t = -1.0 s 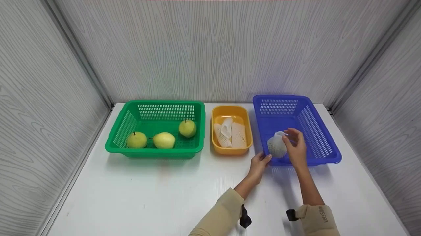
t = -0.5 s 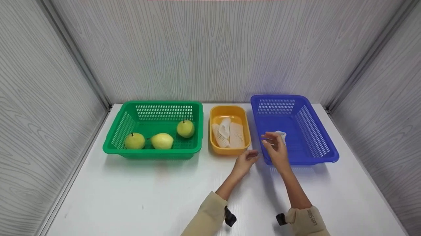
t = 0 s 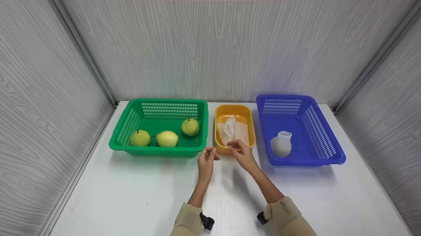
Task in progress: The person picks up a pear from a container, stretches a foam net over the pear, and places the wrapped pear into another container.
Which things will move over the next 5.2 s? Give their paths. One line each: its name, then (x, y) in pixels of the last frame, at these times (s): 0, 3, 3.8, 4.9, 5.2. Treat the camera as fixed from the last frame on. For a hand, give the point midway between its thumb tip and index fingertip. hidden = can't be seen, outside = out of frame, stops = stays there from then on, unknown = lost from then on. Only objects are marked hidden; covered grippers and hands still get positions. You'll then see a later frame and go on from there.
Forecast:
yellow-green pear: (190, 127) hidden (197, 123) (228, 140) (233, 143)
right hand: (226, 142) (199, 139) (208, 135) (230, 139) (236, 141)

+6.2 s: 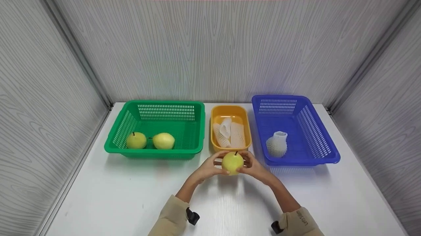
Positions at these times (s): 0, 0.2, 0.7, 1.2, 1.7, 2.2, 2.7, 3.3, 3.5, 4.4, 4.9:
yellow-green pear: (232, 163) (231, 167) (231, 170) (231, 174) (230, 175) stops
left hand: (226, 159) (225, 162) (227, 166) (226, 170) (226, 170) (224, 170) (226, 170) (226, 171) (226, 170) (212, 140) (213, 140)
right hand: (234, 158) (233, 161) (231, 165) (231, 169) (231, 171) (231, 170) (231, 170) (232, 170) (232, 170) (229, 139) (226, 137)

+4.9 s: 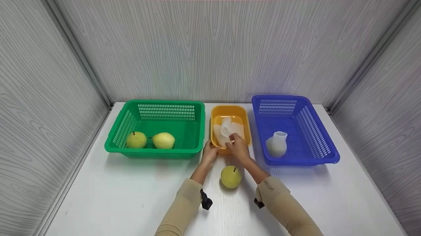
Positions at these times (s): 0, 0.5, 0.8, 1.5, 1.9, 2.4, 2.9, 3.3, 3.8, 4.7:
white foam net sleeve: (224, 133) (225, 134) (225, 130) (229, 124) (233, 126) (236, 133) (232, 134) (235, 135) (237, 140) (240, 145)
left hand: (213, 140) (213, 139) (213, 138) (213, 139) (213, 139) (213, 143) (227, 152) (229, 147) (228, 143) (227, 143)
right hand: (226, 137) (231, 135) (233, 133) (238, 130) (242, 135) (244, 142) (241, 144) (240, 146) (241, 148) (236, 150)

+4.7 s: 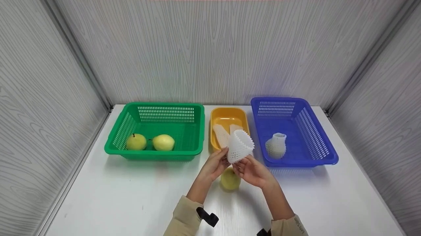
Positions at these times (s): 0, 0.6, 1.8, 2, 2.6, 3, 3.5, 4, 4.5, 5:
white foam net sleeve: (239, 147) (238, 159) (235, 169) (237, 169) (235, 168) (234, 169) (233, 171) stops
left hand: (226, 145) (223, 153) (225, 167) (229, 168) (228, 168) (228, 169) (226, 172) (226, 172) (226, 170) (225, 173)
right hand: (236, 152) (242, 160) (239, 167) (239, 167) (236, 166) (232, 170) (233, 173) (232, 173) (232, 170) (232, 174)

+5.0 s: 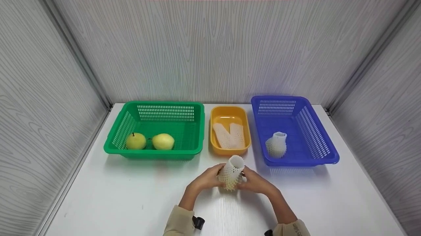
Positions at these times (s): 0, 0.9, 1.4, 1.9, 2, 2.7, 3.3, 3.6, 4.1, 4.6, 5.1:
yellow-green pear: (230, 179) (230, 180) (229, 180) (229, 179) (230, 177) (236, 152) (237, 151) (236, 149) (236, 147) (228, 149) (228, 150)
white foam net sleeve: (232, 173) (232, 175) (231, 176) (230, 175) (231, 174) (237, 146) (237, 146) (237, 144) (236, 143) (228, 144) (228, 147)
left hand: (225, 172) (224, 173) (225, 173) (224, 173) (223, 172) (225, 149) (224, 148) (224, 148) (219, 142) (220, 142) (224, 146)
right hand: (232, 173) (231, 173) (230, 175) (230, 173) (231, 172) (240, 149) (240, 148) (241, 147) (245, 143) (241, 147) (240, 148)

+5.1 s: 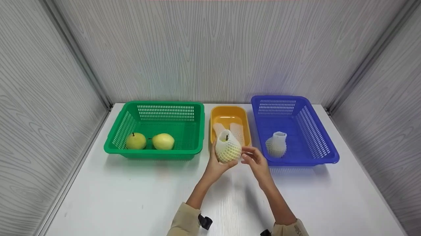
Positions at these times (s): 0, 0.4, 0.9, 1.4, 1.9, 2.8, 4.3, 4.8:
yellow-green pear: (228, 150) (238, 151) (238, 156) (237, 157) (240, 159) (232, 157) (234, 160) (232, 157)
white foam net sleeve: (228, 147) (238, 148) (240, 151) (237, 153) (239, 155) (233, 153) (234, 159) (232, 155)
left hand: (224, 146) (226, 148) (229, 149) (231, 154) (231, 154) (228, 152) (230, 158) (227, 155)

